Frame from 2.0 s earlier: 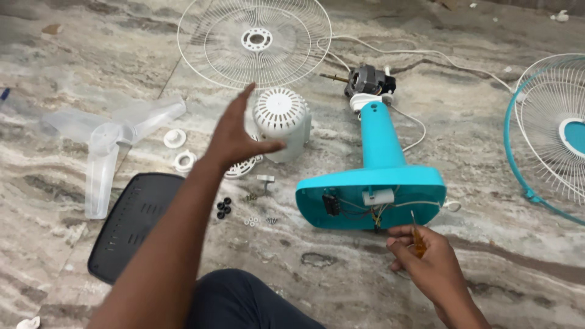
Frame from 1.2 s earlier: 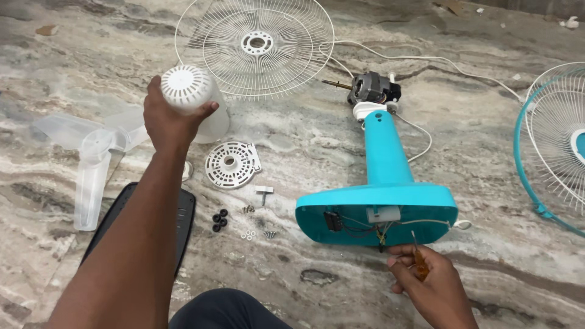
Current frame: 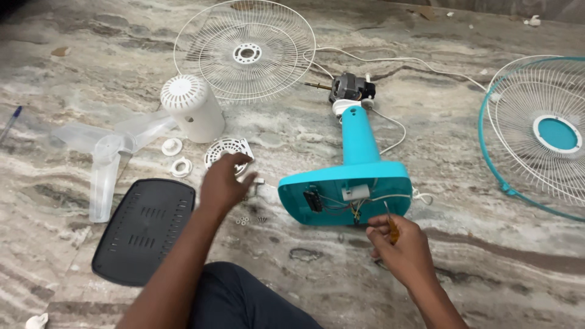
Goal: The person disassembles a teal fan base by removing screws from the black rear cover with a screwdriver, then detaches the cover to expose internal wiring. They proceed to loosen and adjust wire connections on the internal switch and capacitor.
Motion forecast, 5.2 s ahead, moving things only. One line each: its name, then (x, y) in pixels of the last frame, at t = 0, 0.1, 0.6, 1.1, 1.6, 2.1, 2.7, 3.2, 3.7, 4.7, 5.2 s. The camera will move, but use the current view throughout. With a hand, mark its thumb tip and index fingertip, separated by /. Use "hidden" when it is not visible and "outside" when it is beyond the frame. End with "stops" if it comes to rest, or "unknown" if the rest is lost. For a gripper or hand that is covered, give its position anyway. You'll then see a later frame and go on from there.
yellow-handled screwdriver: (392, 227) (394, 227) (415, 219) (420, 218) (382, 223) (370, 226) (374, 218) (372, 218) stops
teal fan base with motor: (352, 169) (351, 173) (360, 180) (361, 175) (351, 160) (357, 157) stops
left hand: (256, 176)/(250, 159) (277, 199)/(280, 178) (296, 217)/(302, 192) (296, 216)/(273, 194) (344, 194)/(347, 189) (347, 186)/(354, 175) (360, 194)/(354, 175) stops
right hand: (370, 229)/(371, 225) (373, 231)/(375, 226) (397, 233)/(402, 216) (407, 229)/(404, 219) (374, 235)/(375, 227) (371, 233)/(364, 234) (379, 225)/(365, 222) (380, 221)/(366, 222) (369, 220)/(362, 220) (374, 224)/(361, 229) (367, 225)/(369, 219)

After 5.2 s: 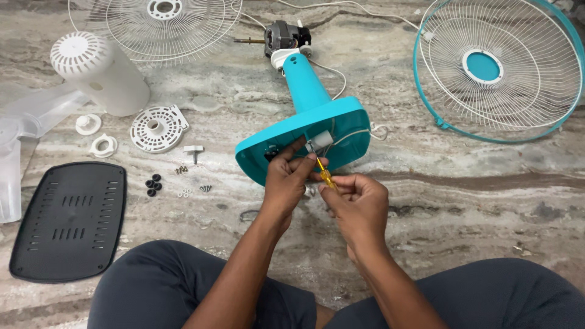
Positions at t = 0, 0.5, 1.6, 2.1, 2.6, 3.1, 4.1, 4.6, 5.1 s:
left hand: (314, 154)/(309, 138) (315, 156)/(309, 140) (313, 156)/(309, 139) (317, 156)/(309, 139) (318, 156)/(309, 139) (320, 156)/(309, 137) stops
right hand: (322, 186)/(325, 180) (333, 183)/(316, 189) (331, 177)/(317, 181) (332, 180)/(320, 183) (328, 179)/(322, 176) (322, 177)/(329, 167) (321, 182)/(321, 184) (321, 186)/(320, 185) (330, 180)/(316, 187)

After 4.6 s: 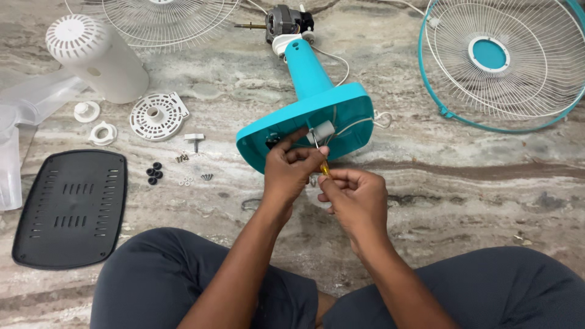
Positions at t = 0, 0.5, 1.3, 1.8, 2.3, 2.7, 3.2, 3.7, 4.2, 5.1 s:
right hand: (321, 178)/(320, 177) (330, 172)/(316, 180) (329, 171)/(326, 173) (322, 182)/(319, 178) (332, 174)/(325, 171) (315, 184)/(334, 171) (331, 173)/(328, 171) (328, 176)/(334, 168) (323, 179)/(338, 166) (327, 176)/(334, 171)

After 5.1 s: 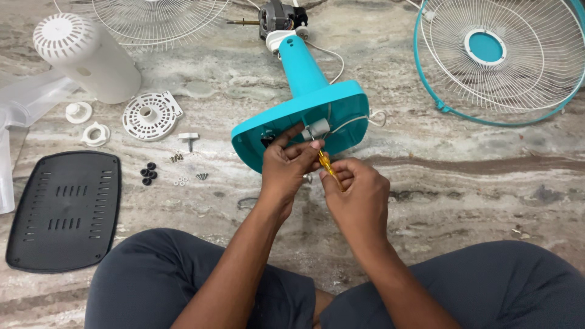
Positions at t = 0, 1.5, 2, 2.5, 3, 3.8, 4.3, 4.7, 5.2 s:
left hand: (318, 143)/(304, 125) (319, 144)/(302, 127) (320, 144)/(301, 125) (318, 142)/(302, 124) (319, 143)/(303, 124) (318, 143)/(301, 125) (314, 139)/(303, 125) (305, 132)/(305, 125) (295, 135)/(303, 125)
right hand: (324, 173)/(331, 168) (315, 175)/(329, 169) (324, 162)/(322, 184) (317, 170)/(328, 170) (316, 174)/(324, 174) (314, 172)/(323, 173) (319, 161)/(318, 175) (329, 155)/(319, 172) (325, 155)/(322, 169)

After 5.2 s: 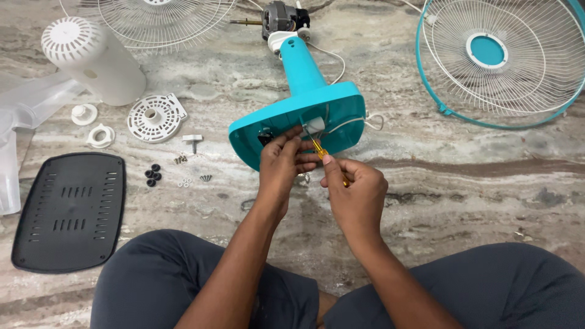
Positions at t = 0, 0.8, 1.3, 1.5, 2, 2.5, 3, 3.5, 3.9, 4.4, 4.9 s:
left hand: (296, 137)/(305, 126) (299, 138)/(303, 127) (313, 138)/(302, 129) (319, 142)/(302, 128) (313, 144)/(302, 128) (317, 145)/(303, 127) (310, 144)/(300, 127) (315, 144)/(300, 126) (309, 145)/(300, 127) (314, 144)/(301, 125) (314, 144)/(300, 128)
right hand: (326, 156)/(323, 171) (317, 170)/(307, 175) (322, 168)/(326, 158) (314, 168)/(322, 160) (322, 168)/(314, 176) (314, 170)/(319, 172) (321, 166)/(315, 180) (317, 164)/(321, 169) (319, 170)/(316, 174) (315, 167)/(321, 172) (317, 174)/(320, 175)

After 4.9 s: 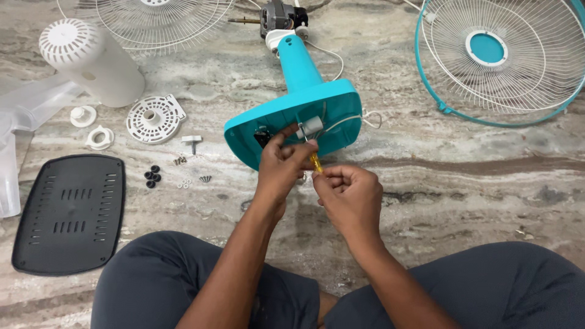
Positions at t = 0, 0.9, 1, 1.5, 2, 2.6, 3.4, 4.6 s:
left hand: (313, 145)/(299, 129) (308, 148)/(297, 125) (311, 143)/(299, 126) (307, 146)/(299, 125) (314, 144)/(299, 126) (306, 147)/(297, 124) (307, 146)/(297, 123) (300, 131)/(301, 129)
right hand: (316, 176)/(319, 176) (320, 176)/(318, 175) (318, 175)/(319, 173) (326, 168)/(321, 168) (313, 180)/(319, 171) (322, 177)/(320, 164) (312, 173)/(318, 164) (324, 175)/(330, 163)

